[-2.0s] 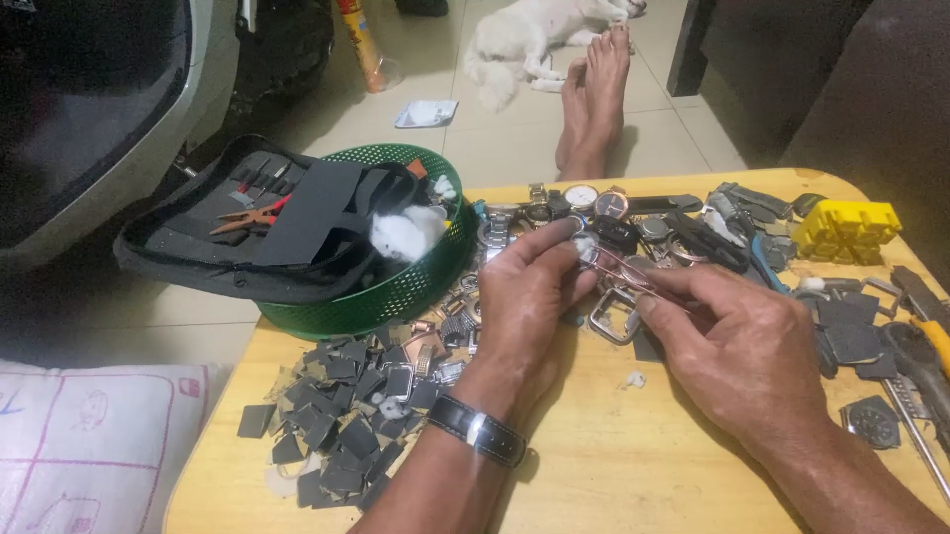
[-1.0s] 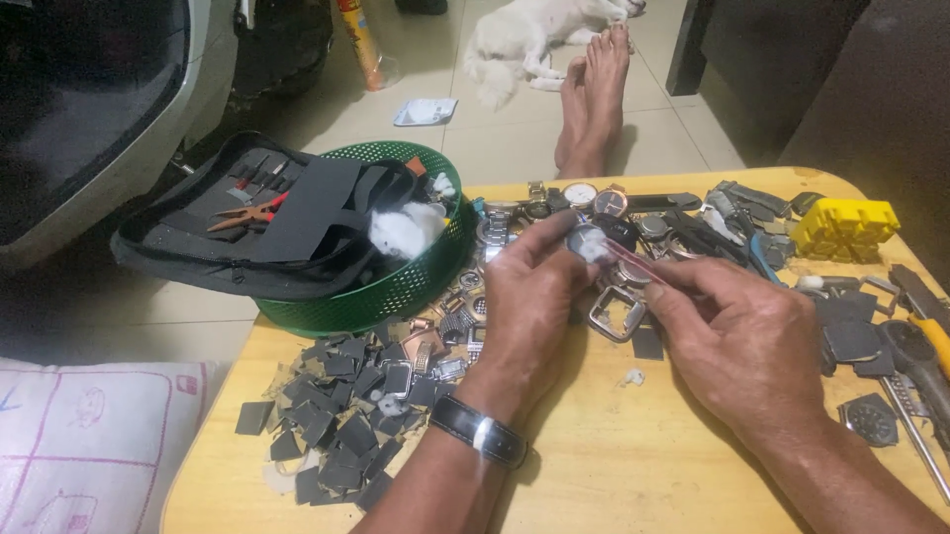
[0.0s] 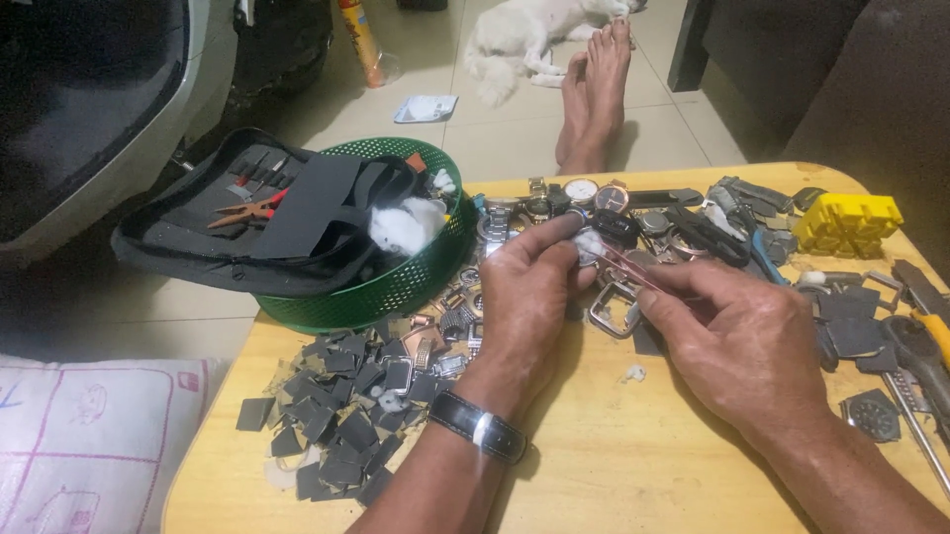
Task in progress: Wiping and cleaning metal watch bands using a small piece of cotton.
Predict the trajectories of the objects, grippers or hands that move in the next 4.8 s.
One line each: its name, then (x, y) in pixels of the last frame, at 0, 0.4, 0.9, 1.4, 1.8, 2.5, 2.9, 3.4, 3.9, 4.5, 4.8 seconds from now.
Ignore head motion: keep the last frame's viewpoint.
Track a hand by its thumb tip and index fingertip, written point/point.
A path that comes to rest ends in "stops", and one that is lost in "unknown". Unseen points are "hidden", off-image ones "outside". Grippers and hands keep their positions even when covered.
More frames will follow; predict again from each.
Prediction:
small cotton piece: (588, 243) (583, 251) (591, 245) (604, 230) (597, 234) (589, 244) (584, 242) (590, 249) (584, 238) (592, 234) (584, 235)
left hand: (574, 248)/(580, 220) (591, 265)/(573, 219) (591, 268)/(573, 218) (591, 257)/(579, 217) (573, 243)/(565, 223) (580, 241)/(576, 216) (566, 241)/(563, 213) (581, 253)/(580, 215) stops
right hand: (657, 306)/(652, 277) (656, 303)/(648, 286) (664, 301)/(655, 278) (663, 299)/(669, 268) (661, 300)/(660, 270) (650, 302)/(640, 274) (656, 308)/(651, 280) (658, 303)/(643, 280) (662, 287)/(653, 271) (665, 293)/(660, 268) (661, 292)/(652, 267)

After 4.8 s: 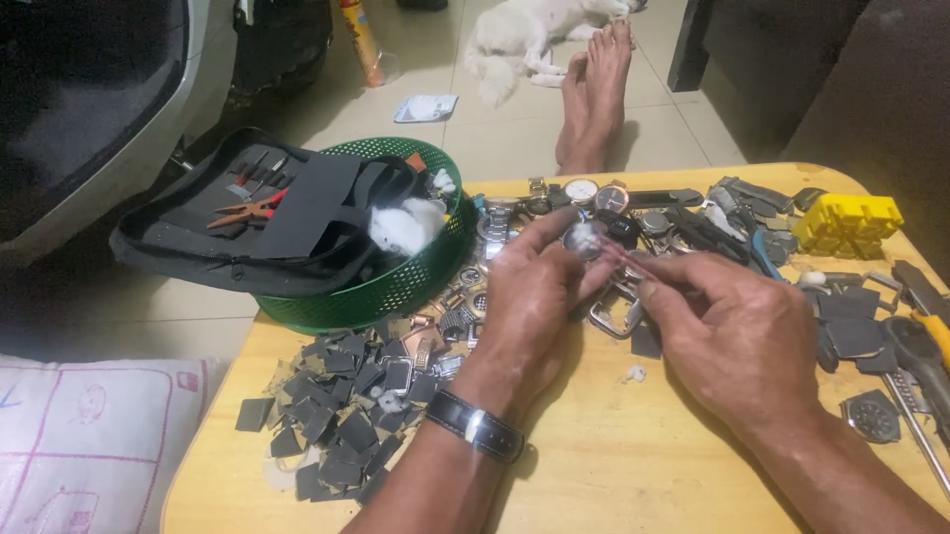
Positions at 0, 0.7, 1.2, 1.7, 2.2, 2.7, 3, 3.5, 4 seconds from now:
pink tweezers: (628, 261) (647, 250) (635, 257) (669, 240) (682, 236) stops
small cotton piece: (583, 234) (604, 219) (589, 227) (626, 203) (639, 199) stops
round dark-dial watch: (582, 242) (594, 246) (583, 233) (595, 228) (593, 160) hidden hidden hidden hidden
left hand: (580, 258)/(570, 210) (579, 248)/(571, 218) (590, 251)/(578, 208) (593, 228)/(595, 206) (580, 162)/(583, 158) (591, 173)/(598, 172) (599, 173)/(595, 171) (586, 190)/(625, 50) (584, 172)/(622, 37)
right hand: (661, 291)/(652, 266) (673, 293)/(675, 261) (666, 299)/(661, 270) (690, 279)/(700, 249) (701, 277)/(708, 248) (701, 279)/(707, 249) (700, 276)/(703, 247) (704, 277)/(707, 251) (704, 275)/(713, 246)

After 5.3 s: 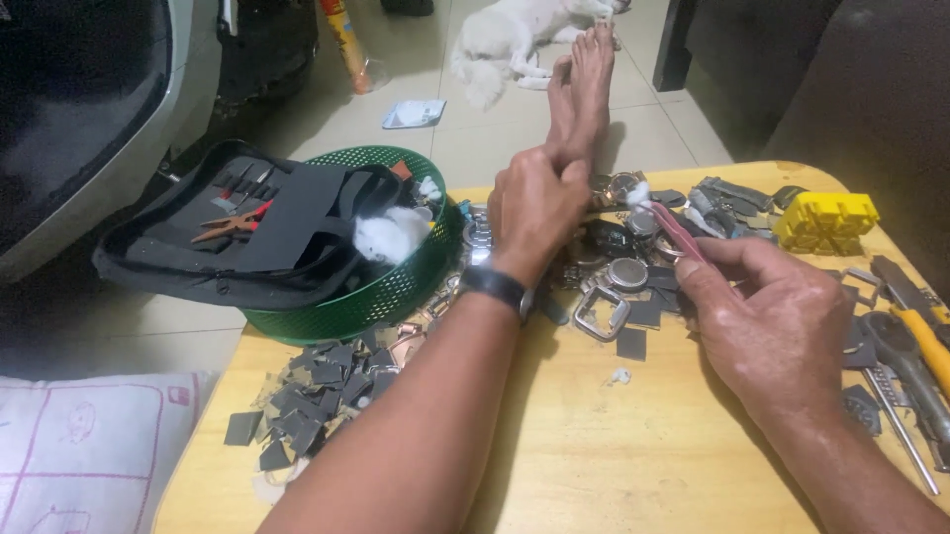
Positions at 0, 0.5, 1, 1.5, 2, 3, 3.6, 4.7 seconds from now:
pink tweezers: (675, 233) (674, 228) (650, 235) (651, 232) (634, 255) (637, 242) (643, 243) (642, 234)
small cotton piece: (638, 194) (636, 193) (612, 202) (616, 196) (598, 222) (593, 217) (601, 216) (598, 203)
chunky black watch: (610, 236) (620, 226) (615, 228) (615, 231) (606, 227) (598, 228) (585, 217) (595, 211)
left hand: (574, 174)/(579, 171) (613, 238)/(596, 228) (589, 215)/(607, 202) (587, 236)/(601, 198) (587, 221)/(597, 190) (602, 249)/(598, 196) (599, 251)/(571, 186) (602, 244)/(591, 186)
right hand: (696, 275)/(703, 252) (693, 273)/(706, 245) (678, 271)/(673, 247) (677, 272)/(676, 245) (657, 287)/(659, 257) (665, 271)/(661, 247) (669, 275)/(665, 249) (672, 264)/(667, 240)

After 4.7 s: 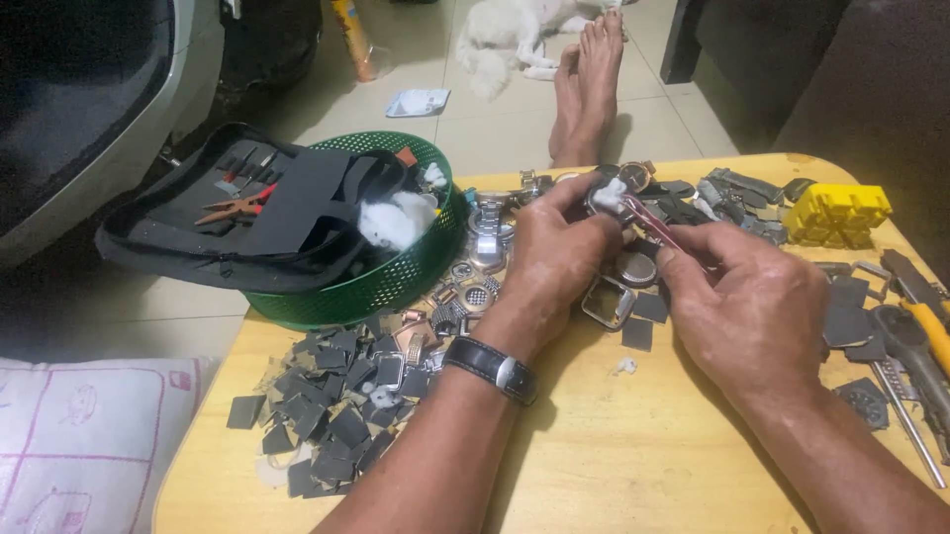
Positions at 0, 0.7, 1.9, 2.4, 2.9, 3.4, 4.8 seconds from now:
pink tweezers: (653, 225) (659, 240) (676, 223) (697, 215) (699, 214) (699, 214) (720, 215)
small cotton piece: (610, 194) (609, 211) (637, 192) (656, 181) (659, 180) (659, 178) (674, 175)
chunky black watch: (607, 200) (609, 211) (610, 194) (619, 183) hidden hidden hidden
left hand: (613, 235)/(602, 177) (591, 214)/(592, 183) (610, 214)/(600, 177) (579, 191)/(618, 37) (589, 205)/(603, 134) (583, 165)/(607, 31) (621, 146)/(571, 42)
right hand: (683, 256)/(679, 232) (675, 270)/(676, 241) (703, 257)/(706, 232) (723, 252)/(731, 222) (723, 252)/(734, 221) (721, 252)/(731, 224) (735, 255)/(746, 229)

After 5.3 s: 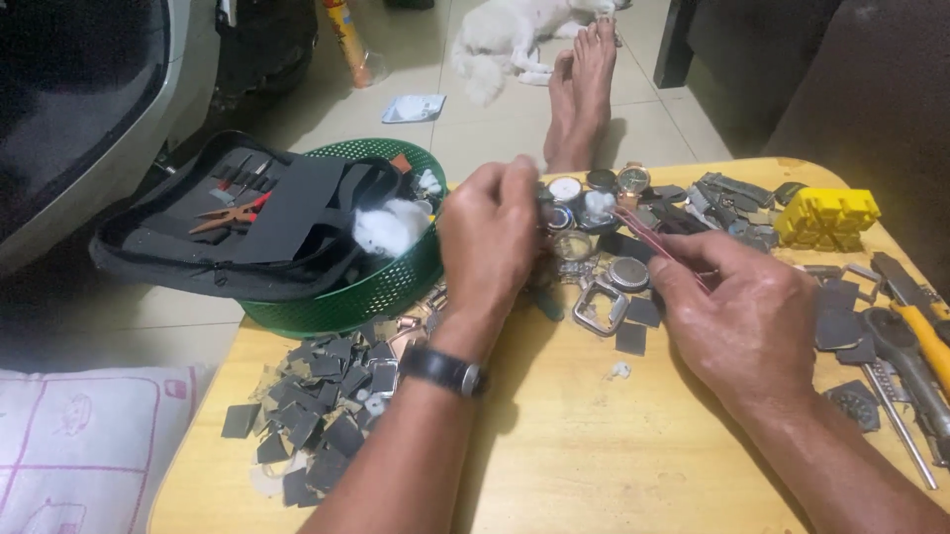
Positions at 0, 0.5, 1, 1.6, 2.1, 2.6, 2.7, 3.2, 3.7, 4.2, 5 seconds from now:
pink tweezers: (646, 234) (490, 194) (511, 233) (711, 220) (724, 236) (745, 249) stops
small cotton piece: (598, 203) (444, 177) (425, 187) stops
square silver watch case: (600, 309) hidden hidden hidden (594, 301) (527, 263) (502, 266) hidden hidden hidden hidden
left hand: (521, 164)/(538, 194) (450, 201)/(470, 207) (465, 215)/(421, 213) (606, 301)/(597, 323) (612, 318)/(574, 302) (551, 268)/(556, 254) (526, 264)/(518, 242) (492, 283)/(492, 279) (530, 307)/(533, 271) (532, 305)/(525, 307) (512, 285)/(518, 280)
right hand: (669, 268)/(671, 240) (517, 212)/(505, 198) (529, 248)/(518, 234) (742, 238)/(746, 230) (782, 260)/(782, 234) (651, 311)/(648, 301) (615, 298)/(617, 292) (554, 286)/(549, 284) (565, 287)/(564, 293) (568, 301)/(571, 298) (635, 264)/(633, 260)

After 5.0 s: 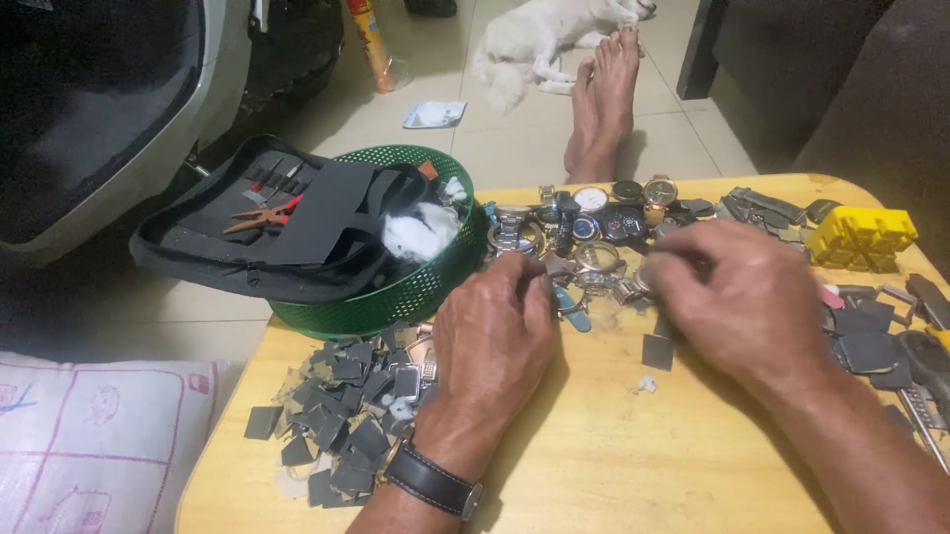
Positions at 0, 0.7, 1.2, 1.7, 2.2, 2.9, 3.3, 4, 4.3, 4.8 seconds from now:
small silver metal watch piece: hidden hidden hidden hidden hidden hidden hidden (440, 211) (560, 267) (604, 272)
left hand: (537, 286)/(542, 281) (573, 296)/(583, 283) (551, 293)/(574, 268) (576, 309)/(584, 292) (473, 262)/(475, 246) (454, 346)/(445, 312) (453, 329)/(448, 331) (444, 226)/(446, 236) (541, 273)/(548, 259) (570, 273)/(544, 265)
right hand: (662, 268)/(659, 265) (663, 297)/(665, 260) (626, 300)/(623, 286) (622, 290)/(627, 281) (621, 286)/(614, 294) (593, 326)/(592, 320) (593, 323)/(592, 320) (566, 322)/(564, 309) (596, 279)/(573, 232) (615, 294)/(601, 290)

